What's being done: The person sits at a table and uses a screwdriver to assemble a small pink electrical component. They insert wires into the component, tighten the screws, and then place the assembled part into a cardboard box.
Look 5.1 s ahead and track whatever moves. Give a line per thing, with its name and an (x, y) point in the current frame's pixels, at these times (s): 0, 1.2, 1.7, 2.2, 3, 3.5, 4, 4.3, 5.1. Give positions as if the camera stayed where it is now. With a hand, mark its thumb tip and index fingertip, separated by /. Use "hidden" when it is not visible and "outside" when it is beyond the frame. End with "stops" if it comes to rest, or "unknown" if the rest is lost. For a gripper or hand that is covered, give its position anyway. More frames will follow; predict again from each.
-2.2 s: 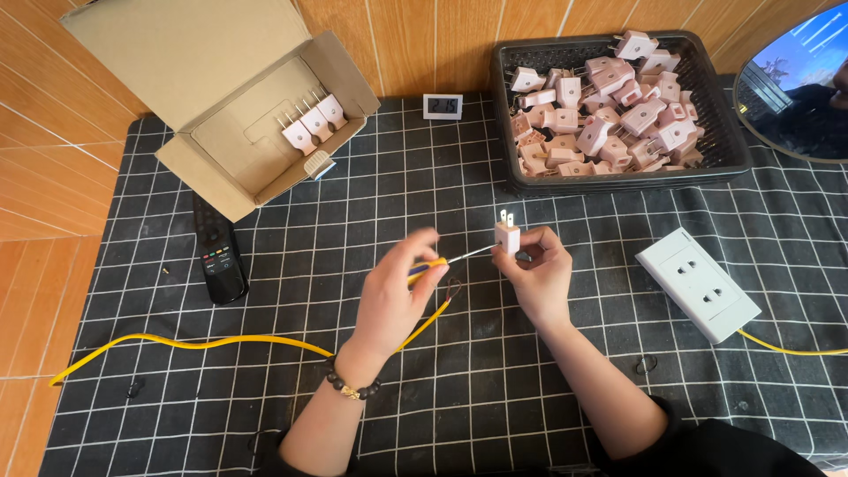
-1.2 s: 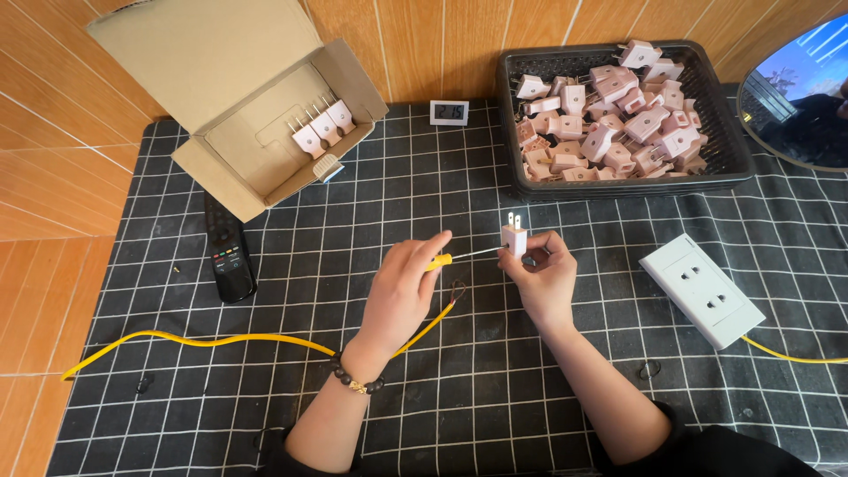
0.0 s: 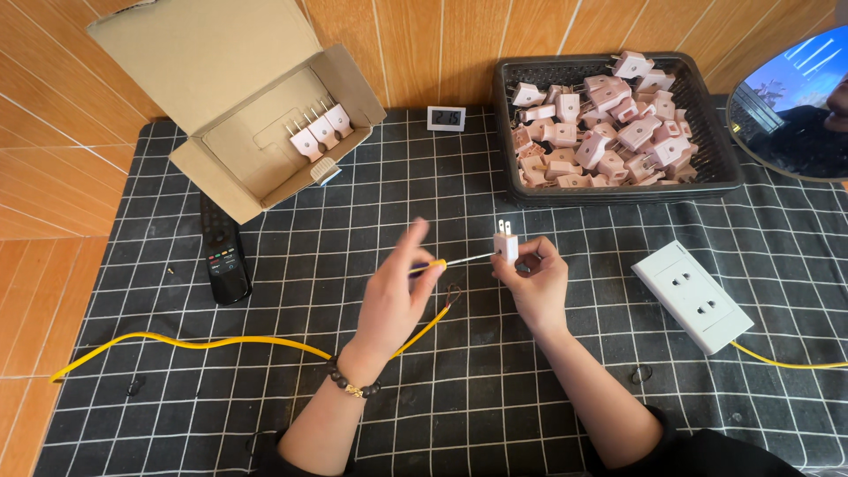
yellow-handled screwdriver: (443, 265) (449, 268) (450, 273) (457, 277) (434, 285) (438, 275) (438, 275) (438, 275) hidden
pink two-pin plug: (506, 246) (512, 244) (517, 246) (512, 247) (478, 263) (413, 225) (289, 146) (292, 152) (288, 154)
left hand: (438, 267)/(423, 221) (440, 271)/(432, 224) (441, 268)/(445, 244) (453, 285)/(461, 281) (466, 282)/(461, 254) (410, 236)/(402, 224) (284, 145)/(274, 146) (287, 158)/(277, 152) (562, 128)/(566, 131)
right hand: (495, 260)/(513, 256) (500, 258)/(518, 256) (505, 258)/(527, 256) (500, 264)/(524, 258) (470, 281)/(480, 256) (468, 280)/(470, 262) (473, 275)/(470, 268) (470, 278)/(468, 271) (472, 271)/(472, 266)

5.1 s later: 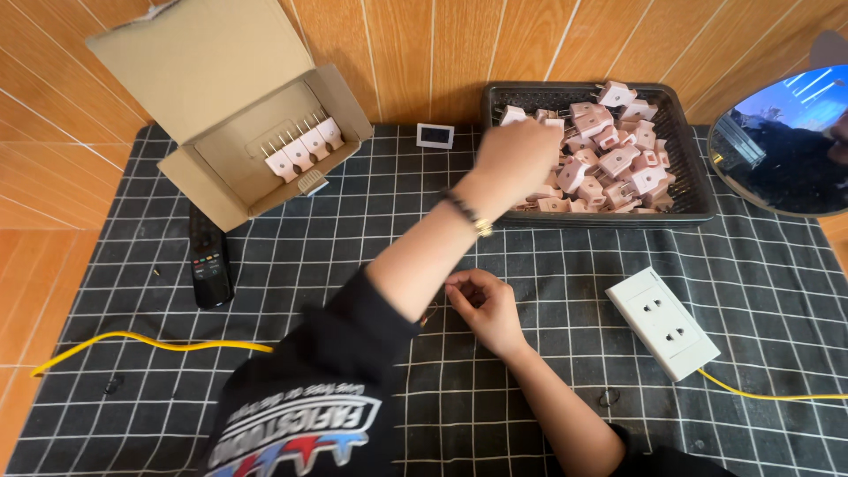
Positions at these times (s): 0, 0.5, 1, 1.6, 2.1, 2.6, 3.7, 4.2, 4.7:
yellow-handled screwdriver: hidden hidden hidden (409, 296) (399, 268) (419, 289) (404, 275) stops
pink two-pin plug: hidden hidden (540, 268) (477, 277) (484, 260) (482, 258) (475, 257) stops
left hand: (540, 155)/(544, 158) (546, 172)/(538, 185) (528, 271)/(530, 256) (397, 312)/(410, 287) (377, 267)/(386, 256) (414, 298)/(419, 284) (390, 285)/(409, 275) (392, 278)/(398, 248) (387, 278)/(392, 245)
right hand: (448, 289)/(448, 284) (449, 288)/(456, 290) (503, 254)/(482, 264) (491, 267)/(462, 253) (499, 253)/(473, 245) (498, 258)/(473, 244) (482, 266)/(479, 241) stops

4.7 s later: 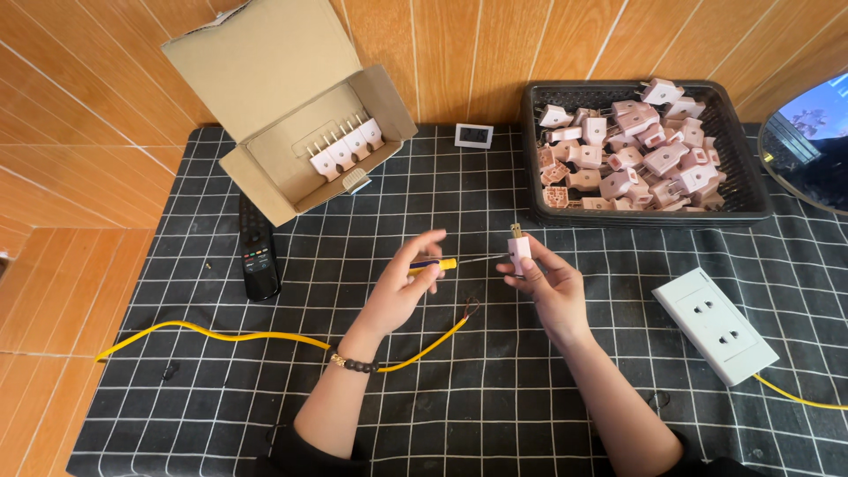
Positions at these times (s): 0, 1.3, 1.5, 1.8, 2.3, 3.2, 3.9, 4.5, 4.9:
left hand: (436, 269)/(441, 237) (439, 266)/(438, 234) (431, 255)/(439, 252) (443, 275)/(444, 234) (442, 273)/(430, 221) (445, 269)/(440, 235) (438, 264)/(437, 233) (433, 256)/(442, 265) (434, 258)/(443, 256)

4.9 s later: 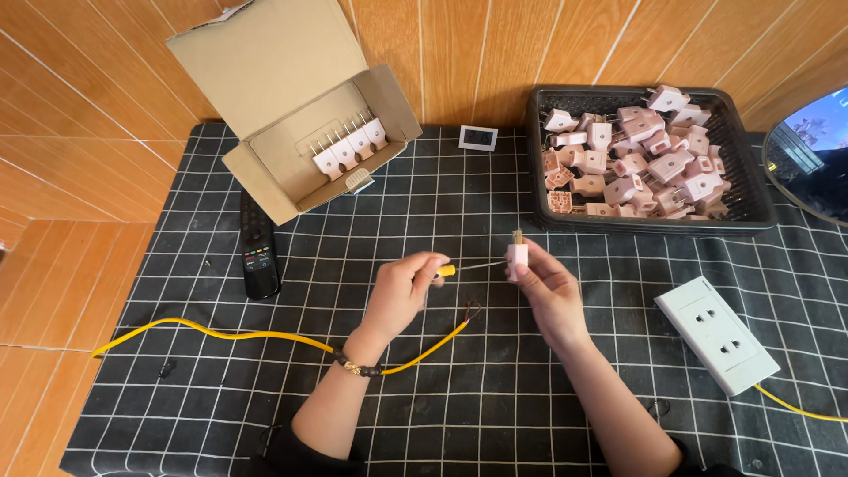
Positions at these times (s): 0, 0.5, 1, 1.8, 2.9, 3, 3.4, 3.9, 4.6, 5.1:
pink two-pin plug: (517, 258) (523, 256) (515, 268) (518, 270) hidden hidden (550, 267) stops
small metal plug pin: hidden hidden hidden hidden (506, 271) (511, 271) (513, 269) (531, 260) stops
left hand: (437, 263)/(446, 261) (443, 265)/(450, 256) (446, 270)/(446, 269) (439, 262)/(437, 272) (441, 259)/(438, 268) (441, 260)/(439, 268) (445, 260)/(444, 259) (463, 281)/(463, 270) stops
right hand: (518, 267)/(522, 239) (524, 267)/(527, 239) (505, 277)/(520, 251) (504, 280)/(519, 253) (515, 279)/(508, 266) (519, 277)/(512, 259) (512, 277)/(512, 269) (532, 258)/(525, 252) stops

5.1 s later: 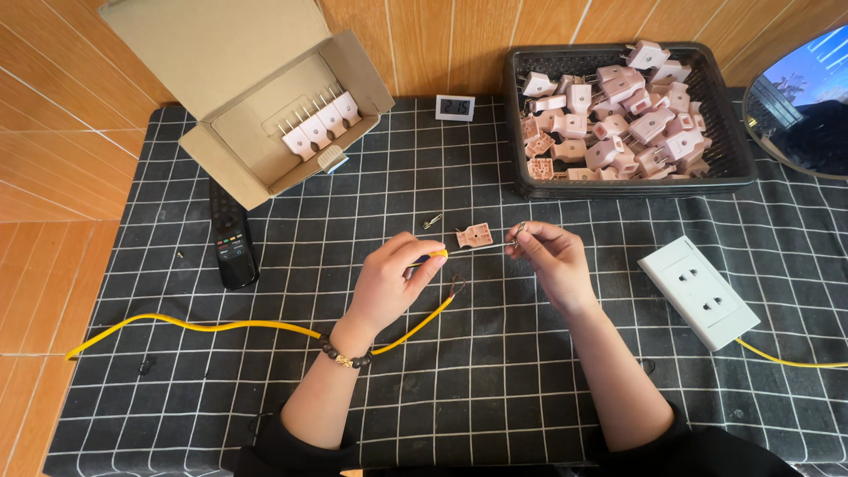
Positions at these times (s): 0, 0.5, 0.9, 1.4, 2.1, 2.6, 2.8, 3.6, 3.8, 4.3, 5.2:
yellow-handled screwdriver: (444, 254) (443, 250) (444, 250) (439, 253) (444, 262) (375, 219) (393, 224) (384, 231) stops
small metal plug pin: (515, 236) (512, 235) (514, 233) (508, 236) (501, 239) (519, 225) (513, 227) (490, 241) (489, 240) (466, 258) (472, 256)
left hand: (440, 258)/(445, 249) (432, 254)/(438, 245) (431, 256)/(445, 241) (421, 249)/(429, 242) (431, 255)/(436, 234) (363, 217)/(363, 214) (388, 232)/(393, 225) (433, 269)/(441, 264) (430, 263)/(438, 259) (447, 258)/(456, 250) (449, 258)/(455, 252)
right hand: (519, 231)/(511, 230) (513, 235)/(508, 232) (517, 234)/(514, 230) (510, 236)/(508, 231) (500, 240)/(499, 233) (523, 228)/(518, 220) (515, 230)/(511, 224) (491, 242)/(486, 236) (491, 243)/(487, 237) (466, 261)/(461, 256) (471, 256)/(466, 253)

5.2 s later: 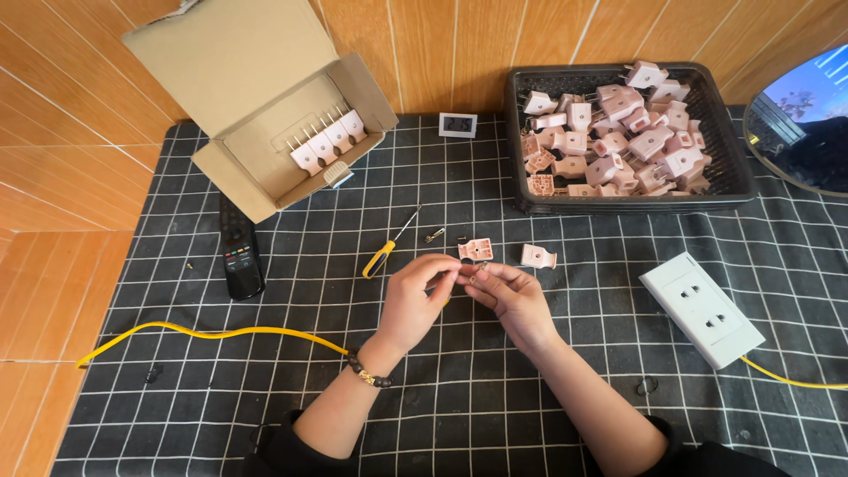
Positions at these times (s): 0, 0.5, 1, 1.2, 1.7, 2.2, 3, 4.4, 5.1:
yellow-handled screwdriver: (390, 245) (390, 245) (390, 245) (390, 245) (390, 245) (390, 245) (390, 245) (411, 243) (425, 270)
small metal plug pin: (477, 270) (475, 274) (476, 276) (478, 275) (479, 276) (478, 277) (480, 281) (512, 255) (500, 266)
left hand: (453, 272)/(460, 267) (451, 273)/(457, 267) (448, 269)/(454, 263) (450, 270)/(454, 263) (454, 275)/(455, 266) (467, 285)/(467, 272) (467, 288)/(470, 277) (404, 246)/(408, 236) (422, 273)/(427, 264)
right hand: (476, 271)/(471, 268) (478, 271)/(472, 267) (479, 273)/(471, 269) (481, 272)/(473, 268) (482, 273)/(473, 269) (478, 278)/(475, 270) (480, 281)/(476, 276) (510, 256)/(511, 249) (496, 271)/(500, 261)

